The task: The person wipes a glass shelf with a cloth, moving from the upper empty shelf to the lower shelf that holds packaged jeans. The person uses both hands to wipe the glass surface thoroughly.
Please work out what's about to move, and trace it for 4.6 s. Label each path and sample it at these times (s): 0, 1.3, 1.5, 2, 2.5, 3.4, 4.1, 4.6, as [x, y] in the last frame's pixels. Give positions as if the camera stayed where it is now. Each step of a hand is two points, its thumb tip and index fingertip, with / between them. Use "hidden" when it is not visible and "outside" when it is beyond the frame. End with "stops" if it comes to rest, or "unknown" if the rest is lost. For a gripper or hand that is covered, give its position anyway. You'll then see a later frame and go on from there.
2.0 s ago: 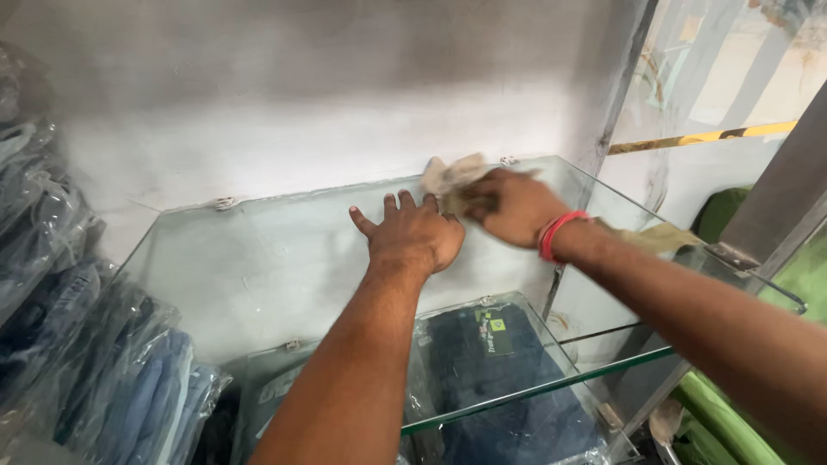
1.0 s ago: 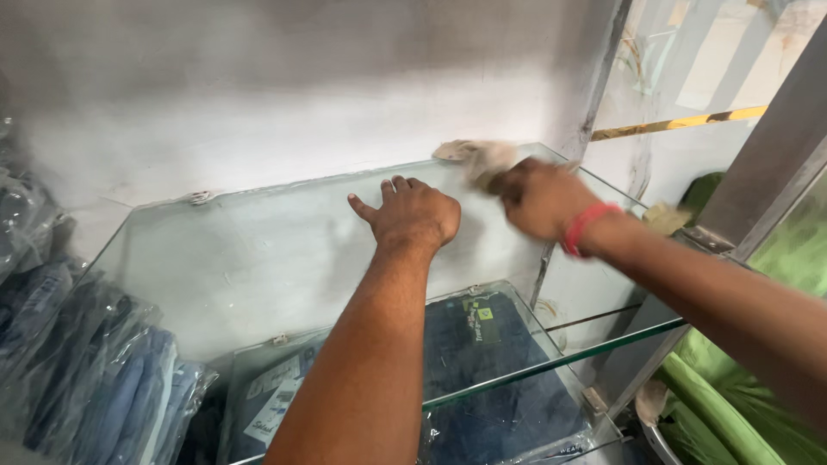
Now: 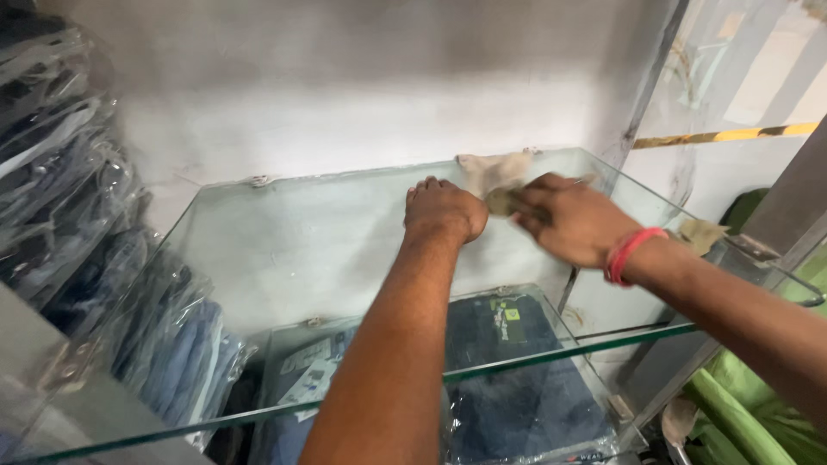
beige and olive cleaning cloth: [499, 183] [456, 181] [498, 163] [498, 184] [512, 189] [430, 204] [441, 172] [338, 176]
left hand: [465, 206]/[442, 186] [402, 176]/[387, 188] [409, 181]/[394, 191] [460, 224]/[436, 196] [449, 226]/[430, 202] [385, 219]/[379, 220] [333, 215]/[328, 223] [321, 184]/[306, 199]
right hand: [530, 218]/[518, 201] [476, 184]/[472, 178] [512, 178]/[527, 171] [533, 193]/[531, 175] [539, 193]/[544, 179] [466, 213]/[460, 202] [448, 177]/[456, 164] [349, 186]/[355, 176]

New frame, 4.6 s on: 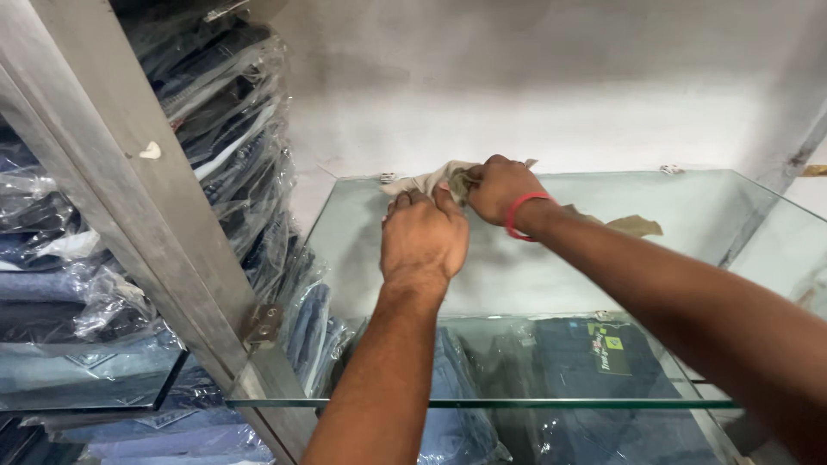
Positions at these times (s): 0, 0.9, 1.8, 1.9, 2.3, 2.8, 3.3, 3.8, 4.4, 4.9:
beige and olive cleaning cloth: [450, 180] [330, 244] [346, 249] [349, 254] [484, 217] [504, 234] [555, 209] [568, 219] [599, 221] [553, 200]
left hand: [443, 186]/[420, 198] [420, 167]/[376, 172] [421, 158]/[388, 143] [428, 165]/[396, 146] [445, 196]/[433, 203] [455, 202]/[441, 219] [532, 234]/[478, 213] [543, 205]/[522, 213] [545, 209]/[530, 223] [544, 214]/[534, 228]
right hand: [461, 190]/[465, 181] [403, 212]/[404, 207] [469, 272]/[463, 264] [504, 262]/[489, 249] [496, 248]/[501, 228] [534, 259]/[542, 253] [596, 213]/[594, 201] [606, 229]/[592, 216] [647, 227]/[643, 218] [586, 225]/[588, 206]

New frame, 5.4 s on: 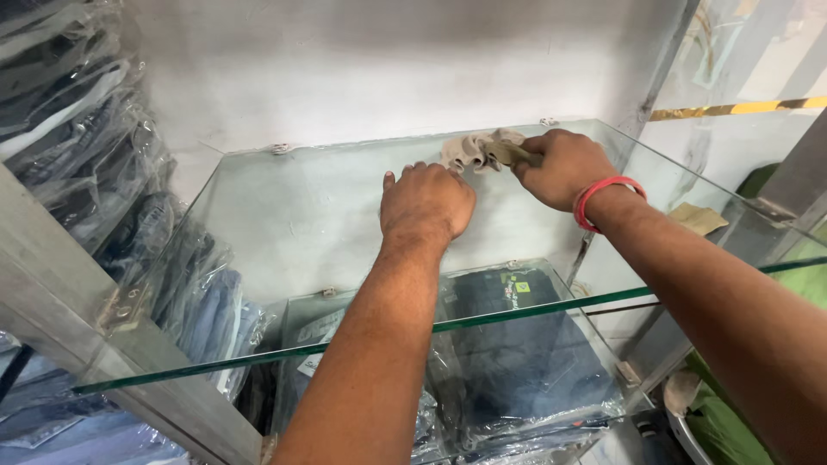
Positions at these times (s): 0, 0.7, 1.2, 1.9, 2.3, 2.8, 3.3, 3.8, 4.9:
beige and olive cleaning cloth: [491, 151] [453, 162] [464, 176] [500, 227] [503, 267] [447, 310] [421, 346] [411, 336] [410, 320]
left hand: [451, 177]/[442, 192] [460, 187]/[439, 185] [452, 189]/[429, 169] [493, 294]/[465, 235] [483, 349]/[458, 284] [442, 352]/[422, 308] [415, 357]/[398, 329] stops
right hand: [521, 171]/[527, 153] [482, 191]/[472, 167] [473, 203]/[485, 192] [511, 321]/[513, 285] [497, 361]/[502, 334] [457, 367]/[455, 345] [419, 367]/[421, 345] [418, 363]/[419, 345] [421, 344]/[423, 332]

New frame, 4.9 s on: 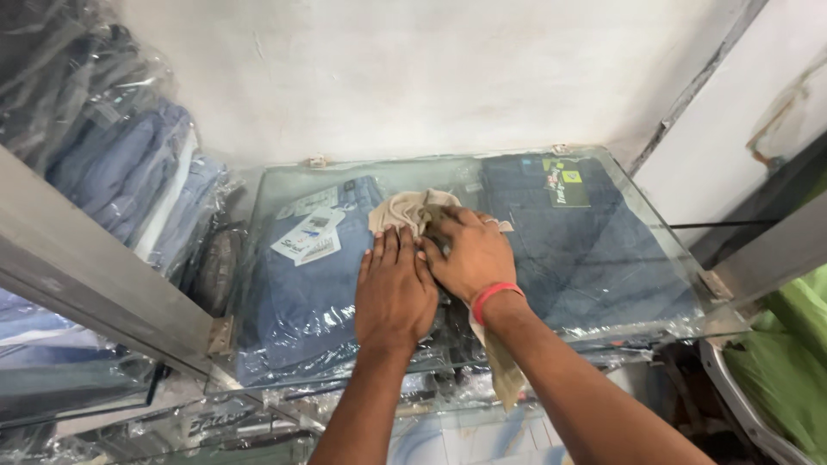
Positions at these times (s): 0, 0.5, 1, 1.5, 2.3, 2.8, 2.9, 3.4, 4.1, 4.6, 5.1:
beige and olive cleaning cloth: [420, 213] [418, 196] [428, 186] [468, 173] [426, 174] [398, 173] [443, 171] [444, 168] [537, 159] [490, 163] [495, 158]
left hand: [419, 254]/[402, 225] [412, 231]/[396, 210] [420, 223]/[405, 200] [421, 223]/[406, 200] [418, 212]/[403, 192] [413, 209]/[402, 193] [416, 210]/[401, 191] [416, 210]/[400, 194] [424, 212]/[401, 192] stops
right hand: [431, 243]/[435, 230] [440, 222]/[433, 211] [447, 216]/[435, 203] [465, 201]/[471, 188] [438, 205]/[431, 188] [438, 205]/[430, 189] [474, 186]/[467, 176] [478, 179]/[474, 169] [542, 154]/[542, 143] [491, 162]/[487, 159] [509, 153]/[514, 149]

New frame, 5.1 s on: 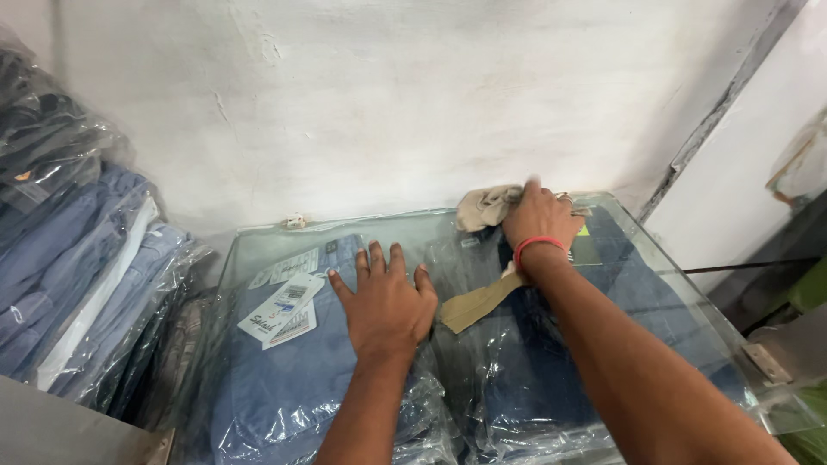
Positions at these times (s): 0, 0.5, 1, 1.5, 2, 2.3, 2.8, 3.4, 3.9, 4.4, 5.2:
beige and olive cleaning cloth: [492, 207] [491, 207] [498, 207] [509, 205] [525, 205] [444, 230] [549, 208] [542, 202] [548, 207] [472, 222] [525, 203]
left hand: [418, 270]/[391, 245] [422, 271]/[391, 246] [423, 270]/[392, 244] [417, 270]/[392, 245] [433, 271]/[398, 245] [430, 269]/[398, 243] [475, 268]/[457, 238] [533, 270]/[491, 235] [544, 270]/[506, 241] [514, 242]/[488, 233] [505, 234]/[482, 222]
right hand: [506, 201]/[511, 196] [518, 210]/[506, 198] [515, 217]/[511, 207] [534, 213]/[530, 203] [539, 210]/[535, 203] [471, 242]/[466, 226] [557, 216]/[555, 211] [562, 222]/[561, 214] [571, 226]/[571, 219] [511, 230]/[516, 219] [527, 222]/[530, 218]

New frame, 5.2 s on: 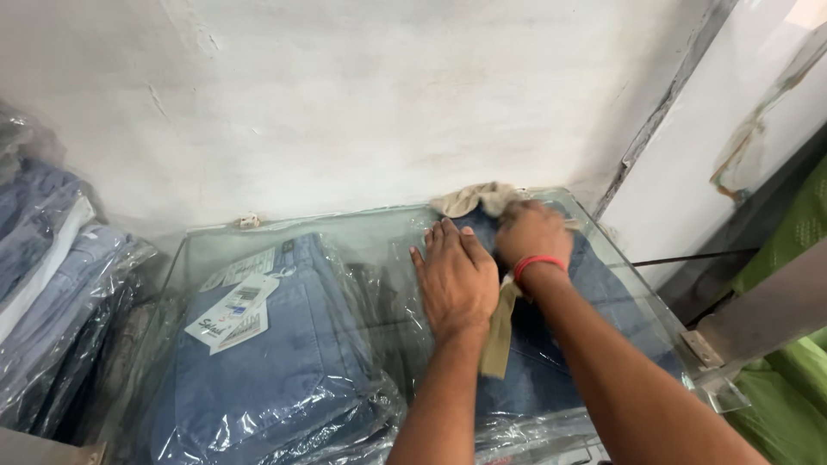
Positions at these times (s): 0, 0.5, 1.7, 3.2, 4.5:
beige and olive cleaning cloth: [486, 199] [487, 202] [385, 230] [269, 245] [247, 242]
left hand: [464, 230]/[444, 219] [447, 268]/[428, 240] [425, 275]/[406, 240] [335, 294]/[302, 264] [336, 283]/[294, 262]
right hand: [488, 218]/[492, 214] [511, 214]/[511, 209] [426, 226]/[429, 217] [321, 244]/[317, 231] [283, 235]/[277, 226]

